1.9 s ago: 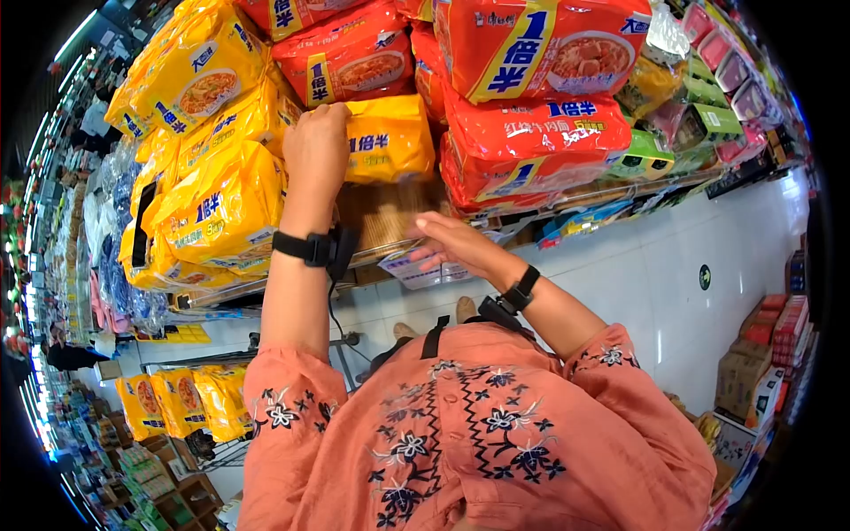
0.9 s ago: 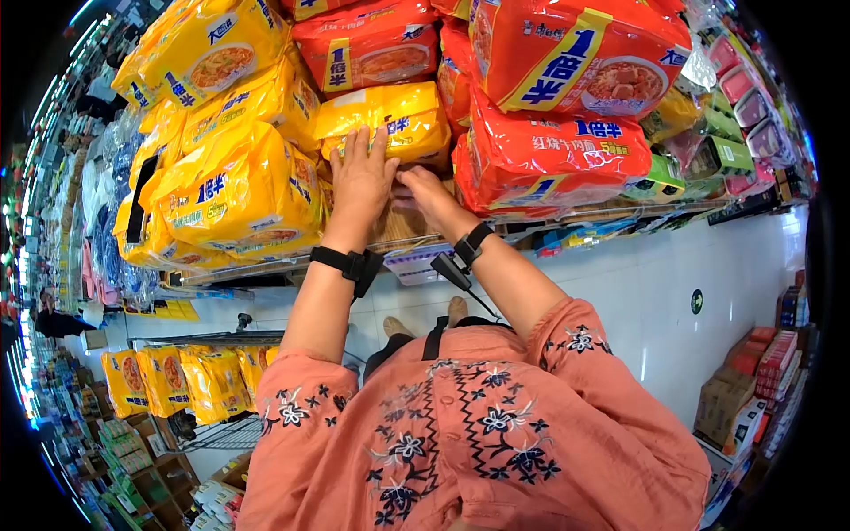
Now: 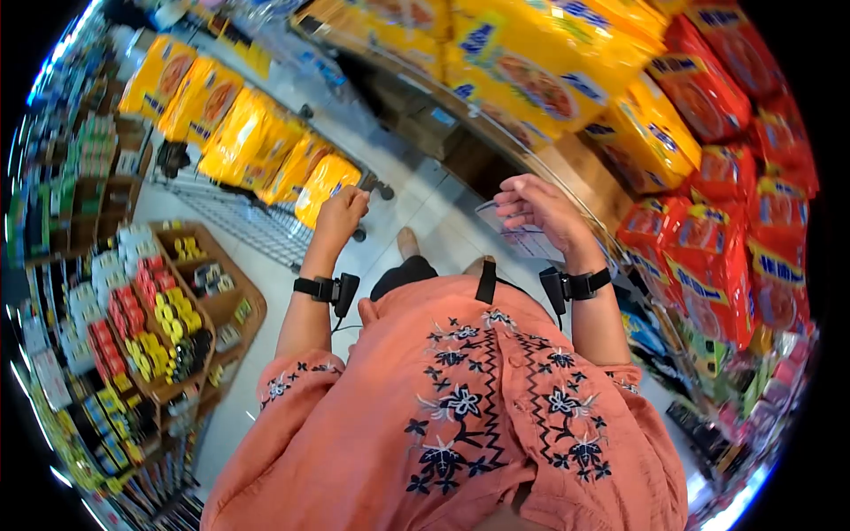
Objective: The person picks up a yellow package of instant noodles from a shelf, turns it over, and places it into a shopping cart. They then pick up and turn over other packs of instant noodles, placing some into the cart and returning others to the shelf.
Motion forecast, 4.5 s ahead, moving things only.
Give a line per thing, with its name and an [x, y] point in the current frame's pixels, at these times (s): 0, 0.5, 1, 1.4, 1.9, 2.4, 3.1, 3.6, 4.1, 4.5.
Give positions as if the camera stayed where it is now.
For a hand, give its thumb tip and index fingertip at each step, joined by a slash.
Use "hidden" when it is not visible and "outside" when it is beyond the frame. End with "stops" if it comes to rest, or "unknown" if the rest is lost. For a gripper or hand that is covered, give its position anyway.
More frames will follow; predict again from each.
yellow instant noodle multipack: [247, 138] [247, 138] [247, 139] [250, 142] [242, 132] [279, 133] [320, 133] [330, 132] [324, 126] [319, 108]
left hand: [365, 195]/[363, 203] [210, 187]/[216, 184] [202, 164]/[205, 158] [204, 161]/[209, 156] [180, 127]/[187, 125] [175, 112]/[189, 99] [248, 144]/[268, 137] [248, 137]/[275, 132] [219, 132]/[260, 120] [203, 121]/[246, 104]
right hand: [519, 182]/[504, 188] [381, 152]/[379, 162] [350, 141]/[350, 151] [335, 137]/[337, 148] [327, 114]/[329, 122] [319, 106]/[299, 118] [336, 112]/[338, 117] [348, 98]/[347, 104] [354, 93]/[341, 102] [355, 75]/[332, 83]

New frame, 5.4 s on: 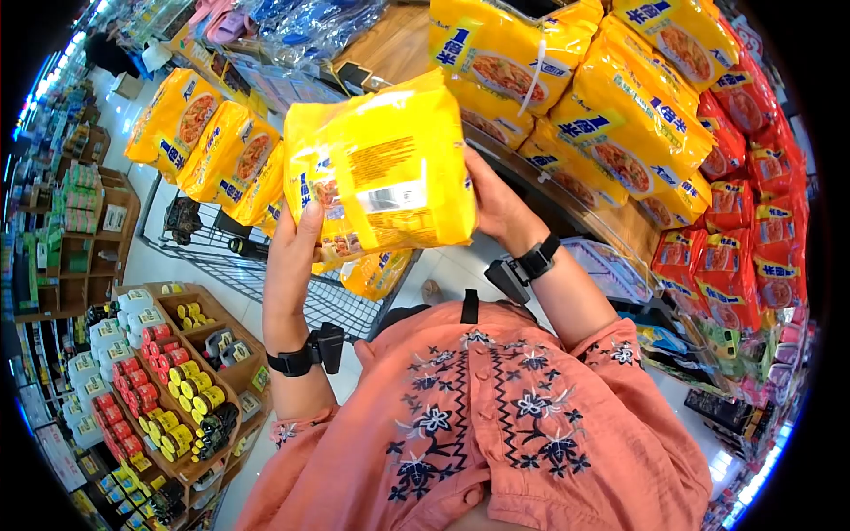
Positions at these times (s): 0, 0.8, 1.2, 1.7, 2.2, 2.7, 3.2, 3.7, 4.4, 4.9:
yellow instant noodle multipack: [380, 169] [347, 179] [383, 172] [410, 191] [487, 236] [582, 271] [650, 239] [652, 236] [656, 235] [660, 226]
left hand: [313, 200]/[320, 185] [329, 200]/[346, 177] [280, 204]/[323, 177] [329, 197]/[355, 183] [435, 256]/[448, 241] [551, 285]/[547, 279] [632, 231]/[628, 225] [645, 215]/[637, 213] [656, 238]/[642, 224] [660, 243]/[655, 216]
right hand: [458, 141]/[421, 147] [432, 148]/[393, 163] [468, 159]/[428, 165] [495, 185]/[474, 179] [581, 269]/[562, 249] [654, 326]/[646, 304] [690, 306]/[697, 282] [682, 295]/[684, 280] [676, 288]/[677, 286] [667, 288]/[668, 290]

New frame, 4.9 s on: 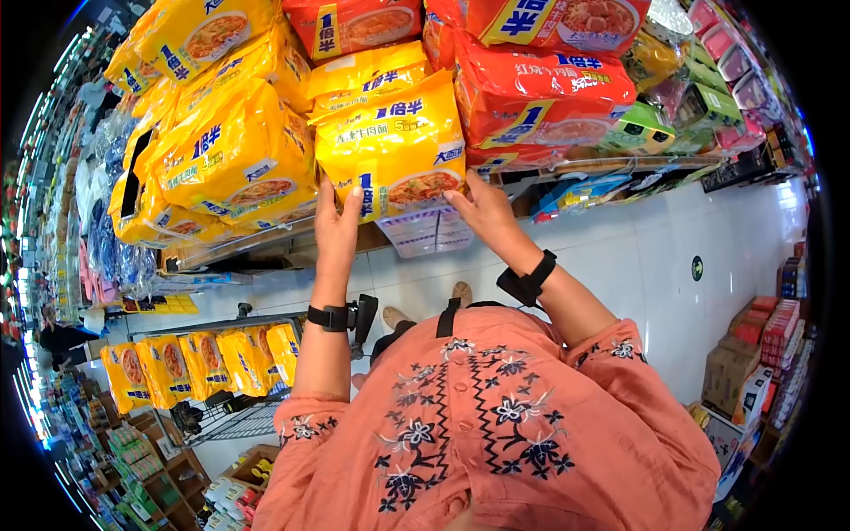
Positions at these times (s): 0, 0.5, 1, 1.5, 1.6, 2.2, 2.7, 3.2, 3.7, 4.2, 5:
left hand: [358, 190]/[343, 170] [351, 180]/[318, 155] [370, 100]/[366, 96] [364, 91]/[359, 86] [366, 102]/[361, 97] [384, 130]/[379, 110] [424, 145]/[413, 110] [336, 259]/[329, 247] [246, 360]/[255, 357] [210, 398]/[216, 395] [115, 407]/[116, 411]
right hand: [448, 196]/[463, 189] [457, 199]/[467, 190] [409, 229]/[403, 218] [393, 201]/[390, 188] [394, 205]/[392, 192] [402, 189]/[394, 185] [417, 209]/[412, 207] [386, 237]/[384, 244] [294, 283]/[301, 288] [231, 316]/[241, 318] [218, 306]/[227, 309]

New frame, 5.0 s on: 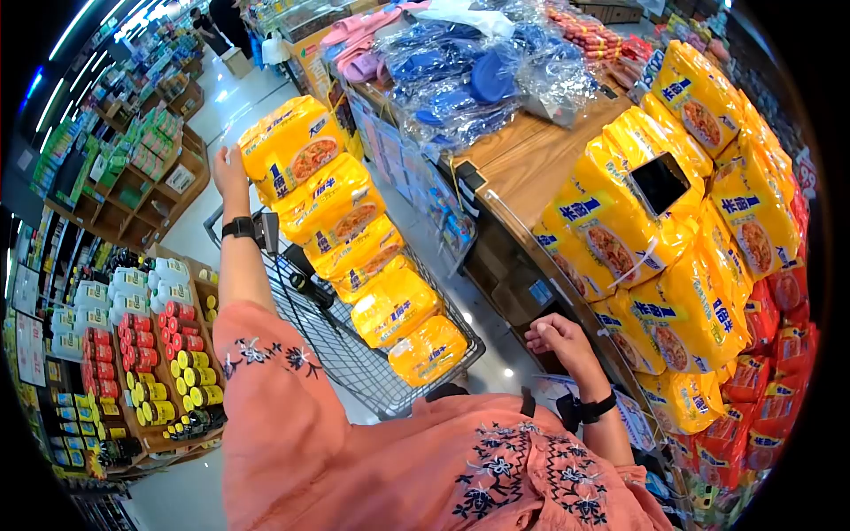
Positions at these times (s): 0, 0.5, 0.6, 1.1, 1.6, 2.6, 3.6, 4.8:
yellow instant noodle multipack: [292, 146] [298, 147] [298, 146] [296, 148] [303, 142] [500, 291] [517, 311] [514, 317]
left hand: [234, 145]/[225, 146] [262, 130]/[258, 130] [259, 129]/[255, 128] [256, 128]/[253, 129] [260, 108]/[255, 105] [432, 229]/[454, 215] [452, 304]/[462, 292] [449, 351]/[424, 302]
right hand: [541, 324]/[532, 328] [539, 328]/[532, 332] [539, 328]/[532, 331] [537, 325]/[529, 331] [499, 298]/[490, 296] [546, 287]/[510, 273] [591, 318]/[552, 303] [603, 325]/[574, 309]

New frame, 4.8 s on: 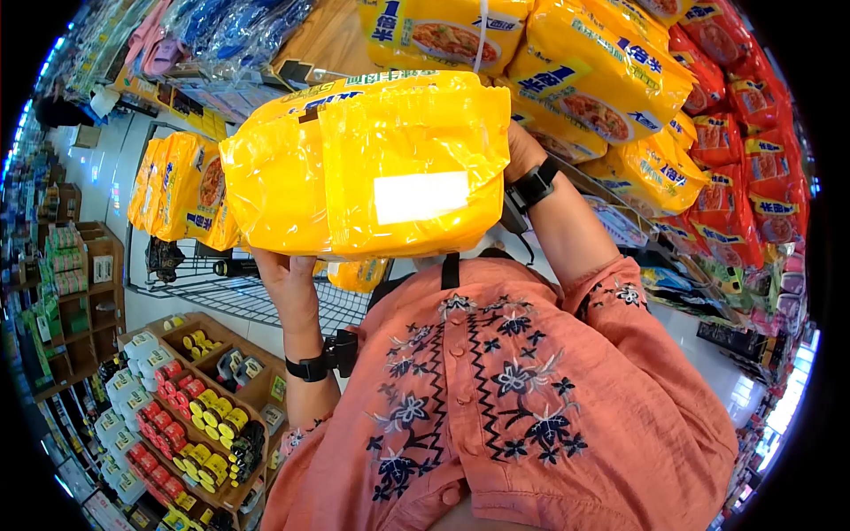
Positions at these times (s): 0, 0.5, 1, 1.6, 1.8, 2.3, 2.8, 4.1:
yellow instant noodle multipack: [368, 166] [371, 166] [372, 167] [404, 139] [529, 111] [760, 180] [763, 145] [715, 128]
left hand: [304, 241]/[266, 209] [309, 250]/[262, 214] [309, 250]/[263, 211] [273, 206]/[258, 166] [348, 159]/[319, 101] [724, 147]/[711, 97] [755, 100]/[743, 87] [751, 110]/[723, 90]
right hand: [459, 109]/[413, 113] [475, 107]/[424, 106] [444, 109]/[415, 105] [524, 95]/[451, 100] [669, 122]/[581, 89] [782, 236]/[768, 190] [783, 194]/[773, 161] [700, 170]/[704, 161]

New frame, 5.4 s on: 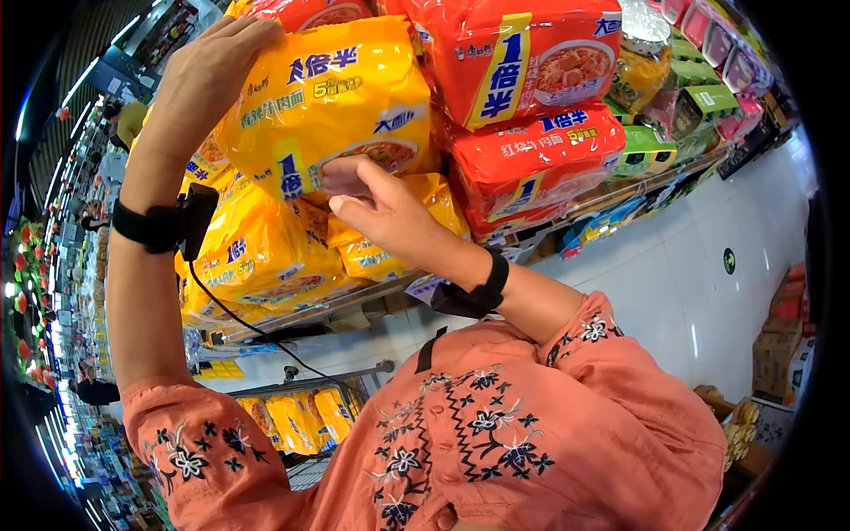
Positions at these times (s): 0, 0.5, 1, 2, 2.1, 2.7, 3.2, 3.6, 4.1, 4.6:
yellow instant noodle multipack: [328, 109] [358, 140] [353, 140] [345, 144] [347, 146] [356, 143] [352, 136] [356, 140] stops
left hand: [259, 48]/[274, 31] [301, 103]/[308, 95] [352, 152]/[350, 116] [347, 173]/[351, 127] [344, 175]/[349, 129] [340, 145]/[339, 137] [345, 133]/[344, 127] [349, 148]/[341, 120] [357, 169]/[350, 131] [346, 149]/[341, 142]
right hand: [338, 200]/[328, 173] [350, 191]/[347, 173] [366, 202]/[363, 190] [406, 230]/[402, 214] [407, 232]/[402, 219] [417, 241]/[407, 226] [419, 238]/[409, 225] [423, 237]/[415, 229] [424, 240]/[417, 233] [421, 235]/[411, 213]

